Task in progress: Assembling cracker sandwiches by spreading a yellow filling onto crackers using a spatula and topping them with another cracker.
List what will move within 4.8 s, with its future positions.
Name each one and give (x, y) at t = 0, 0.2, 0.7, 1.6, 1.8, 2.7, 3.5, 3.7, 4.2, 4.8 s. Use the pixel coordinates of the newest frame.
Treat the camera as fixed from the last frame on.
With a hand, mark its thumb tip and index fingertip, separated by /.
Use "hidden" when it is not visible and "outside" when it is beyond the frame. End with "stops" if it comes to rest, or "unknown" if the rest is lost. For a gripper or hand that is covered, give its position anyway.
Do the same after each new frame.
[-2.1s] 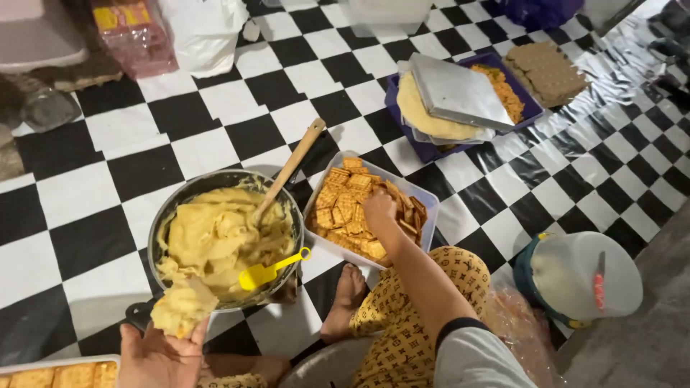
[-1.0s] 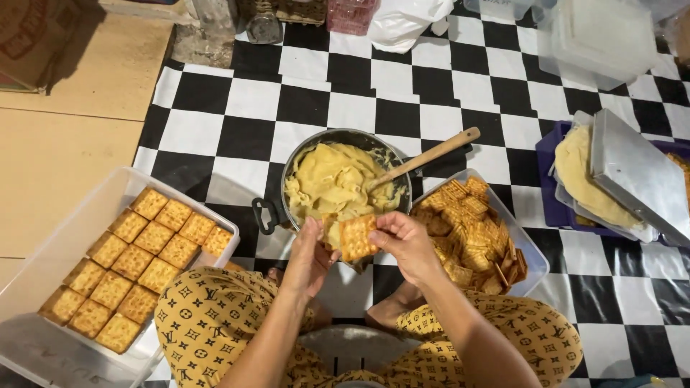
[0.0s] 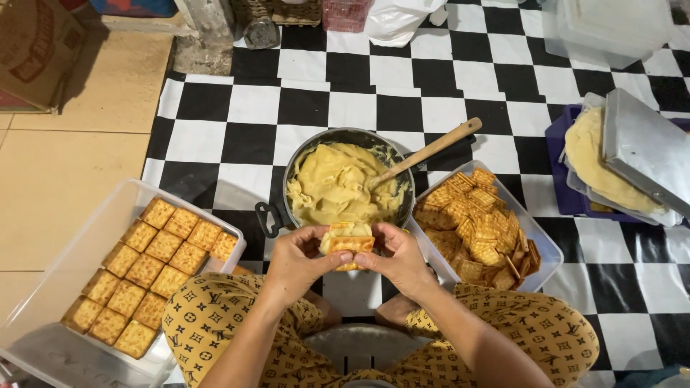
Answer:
yellow spatula: hidden hidden hidden (359, 233) (358, 232) (365, 225) (375, 215) (376, 214) (366, 218) (381, 212)
square cracker with filling: (347, 235) (349, 236) (352, 239) (319, 221) (316, 216) (320, 223) (327, 219) (328, 218) (321, 222) (336, 217)
square golden cracker: (350, 251) (351, 248) (354, 250) (325, 225) (321, 223) (324, 226) (331, 223) (332, 223) (325, 226) (339, 220)
left hand: (353, 262)/(337, 235) (352, 256)/(337, 236) (353, 253)/(340, 237) (334, 229)/(318, 222) (330, 230)/(312, 223) (329, 229)/(322, 213) (334, 226)/(329, 209) (333, 224)/(327, 209) (335, 228)/(323, 215) (343, 225)/(334, 213)
right hand: (349, 262)/(359, 235) (353, 260)/(361, 237) (355, 257)/(361, 237) (374, 230)/(376, 230) (365, 238)/(366, 234) (359, 228)/(373, 232) (372, 220)/(383, 225) (373, 220)/(383, 229) (365, 222)/(376, 231) (380, 217)/(390, 222)

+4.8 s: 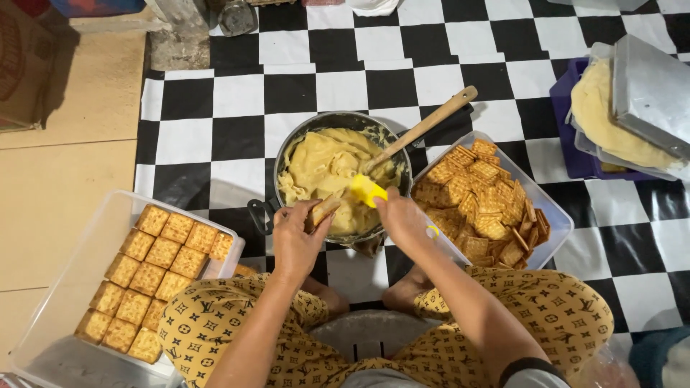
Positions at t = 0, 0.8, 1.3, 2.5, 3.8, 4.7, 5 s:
yellow spatula: (375, 195) (379, 197) (359, 211) (357, 210) (422, 191) (407, 204) (418, 206)
square golden cracker: (327, 211) (320, 211) (321, 222) (318, 217) (325, 214) (320, 208) (310, 219)
left hand: (331, 216)/(321, 205) (328, 216)/(318, 200) (332, 222)/(321, 205) (331, 219)/(320, 204) (333, 215)/(324, 203) (328, 211)/(314, 203) (323, 214)/(300, 202)
right hand: (374, 200)/(386, 204) (373, 203)/(391, 201) (357, 215)/(376, 214) (355, 214)/(372, 217) (415, 194)/(432, 200) (405, 206)/(416, 212) (418, 209)/(430, 214)

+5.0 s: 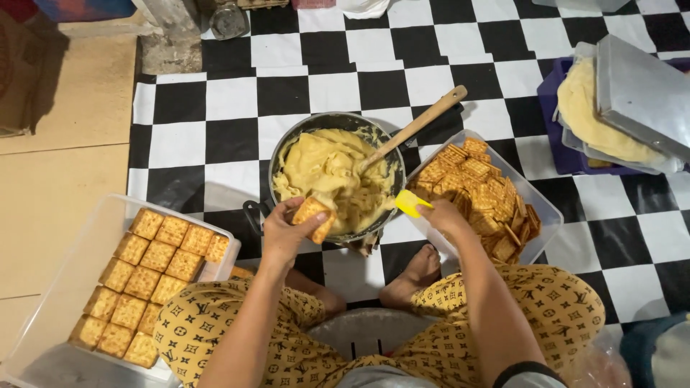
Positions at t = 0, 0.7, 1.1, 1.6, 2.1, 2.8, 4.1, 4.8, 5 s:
yellow spatula: (418, 206) (359, 212) (366, 209) (410, 197) (364, 214) (418, 203) (413, 204) (359, 215) (363, 211)
square golden cracker: (313, 219) (323, 218) (329, 218) (328, 212) (327, 218) (314, 214) (314, 218) (321, 219) (325, 218)
left hand: (325, 214)/(302, 202) (334, 223)/(326, 205) (339, 220)/(331, 204) (336, 217)/(319, 198) (332, 219)/(326, 201) (333, 211)/(317, 203) (331, 216)/(309, 211) (331, 223)/(324, 205) (335, 220)/(327, 205)
right hand: (418, 209)/(429, 214) (355, 211)/(372, 218) (365, 209)/(380, 218) (410, 199)/(420, 207) (358, 215)/(375, 222) (419, 204)/(429, 212) (411, 205)/(420, 215) (355, 216)/(372, 225) (360, 212)/(376, 219)

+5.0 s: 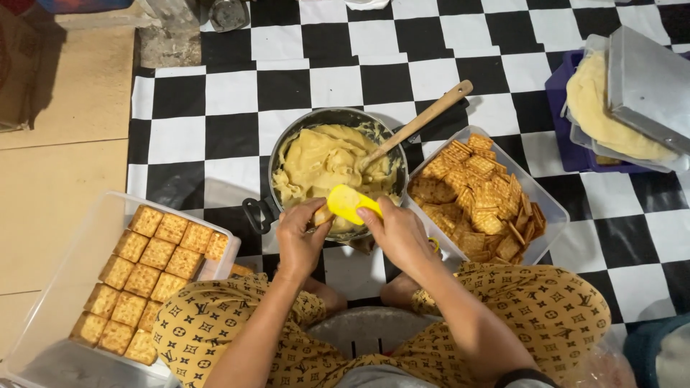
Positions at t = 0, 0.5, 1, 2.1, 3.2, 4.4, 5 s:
yellow spatula: (362, 209) (417, 196) (361, 213) (417, 189) (410, 192) (380, 193) (262, 200)
square cracker with filling: (321, 214) (322, 211) (317, 219) (325, 213) (319, 205) (276, 216) (179, 301)
square golden cracker: (323, 217) (324, 216) (319, 221) (329, 215) (324, 212) (258, 228) (141, 321)
left hand: (333, 218)/(325, 203) (334, 218)/(322, 204) (330, 221)/(323, 203) (337, 221)/(323, 205) (332, 214)/(317, 201) (258, 212)/(268, 212) (163, 301)/(167, 305)
right hand: (359, 210)/(375, 217) (418, 199)/(426, 211) (352, 214)/(372, 212) (407, 190)/(422, 196) (410, 195)/(418, 204) (377, 194)/(394, 208) (259, 220)/(268, 206)

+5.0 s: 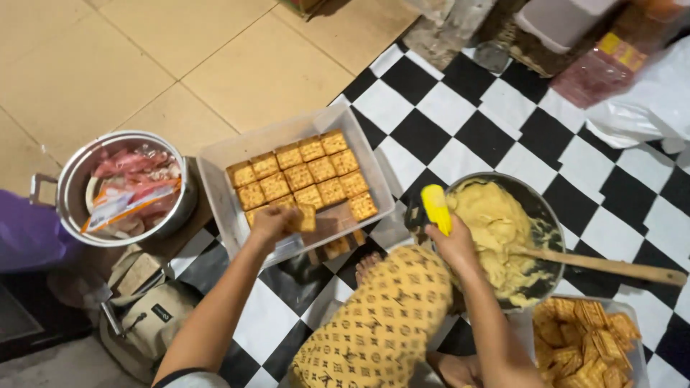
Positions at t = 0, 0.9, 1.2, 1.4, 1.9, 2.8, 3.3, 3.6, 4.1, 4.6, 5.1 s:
yellow spatula: (440, 217) (398, 185) (414, 191) (514, 241) (578, 337) (627, 337) (565, 293) (533, 291) (528, 280) (495, 277) (553, 272)
square cracker with filling: (303, 220) (332, 218) hidden hidden hidden hidden hidden hidden hidden hidden hidden
square golden cracker: (303, 218) (333, 210) (329, 208) (357, 213) stops
square golden cracker: hidden hidden hidden hidden hidden (559, 309) (488, 250) (469, 236) (463, 234) (457, 227) (483, 256)
left hand: (296, 210)/(292, 214) (323, 213)/(318, 218) (312, 215)/(313, 218) (306, 209)/(311, 210) (326, 176)/(330, 158) (545, 313)/(510, 270) (489, 252)/(480, 247) (472, 239)/(463, 237) (464, 235)/(457, 231) (462, 231)/(453, 222) (466, 246)/(475, 247)
right hand: (425, 228)/(436, 223) (388, 198)/(393, 197) (401, 207)/(405, 200) (492, 258)/(507, 241) (554, 344)/(563, 347) (572, 324)/(587, 324) (565, 297)/(570, 299) (536, 297)/(530, 306) (521, 282)/(523, 286) (492, 276)/(489, 285) (532, 277)/(523, 276)

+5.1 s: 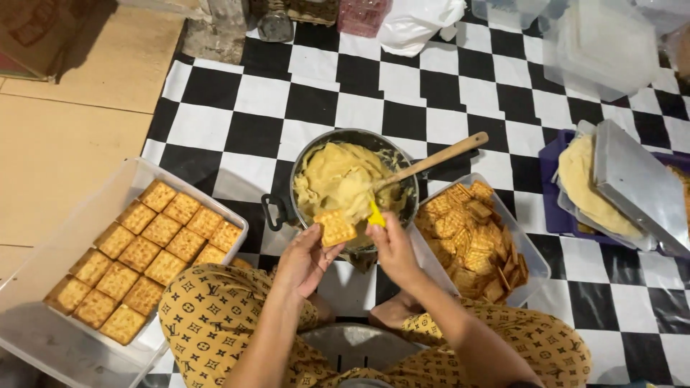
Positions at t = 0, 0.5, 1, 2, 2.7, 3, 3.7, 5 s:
yellow spatula: (375, 214) (370, 234) (406, 220) (361, 227) (370, 223) (379, 222) (398, 220) hidden
square golden cracker: (335, 227) (340, 237) (333, 225) (327, 227) (337, 231) (326, 221) (334, 223) (355, 235)
left hand: (315, 228)/(325, 223) (320, 228)/(333, 223) (310, 222)/(325, 216) (303, 223)/(314, 214) (311, 226)/(325, 216) (301, 219)/(312, 209) (313, 215)/(326, 212) (362, 242)/(346, 227)
right hand: (375, 223)/(370, 225) (389, 240)/(374, 231) (419, 228)/(415, 221) (371, 232)/(369, 219) (379, 227)/(373, 218) (389, 234)/(385, 227) (447, 241)/(452, 242) (368, 231)/(374, 223)

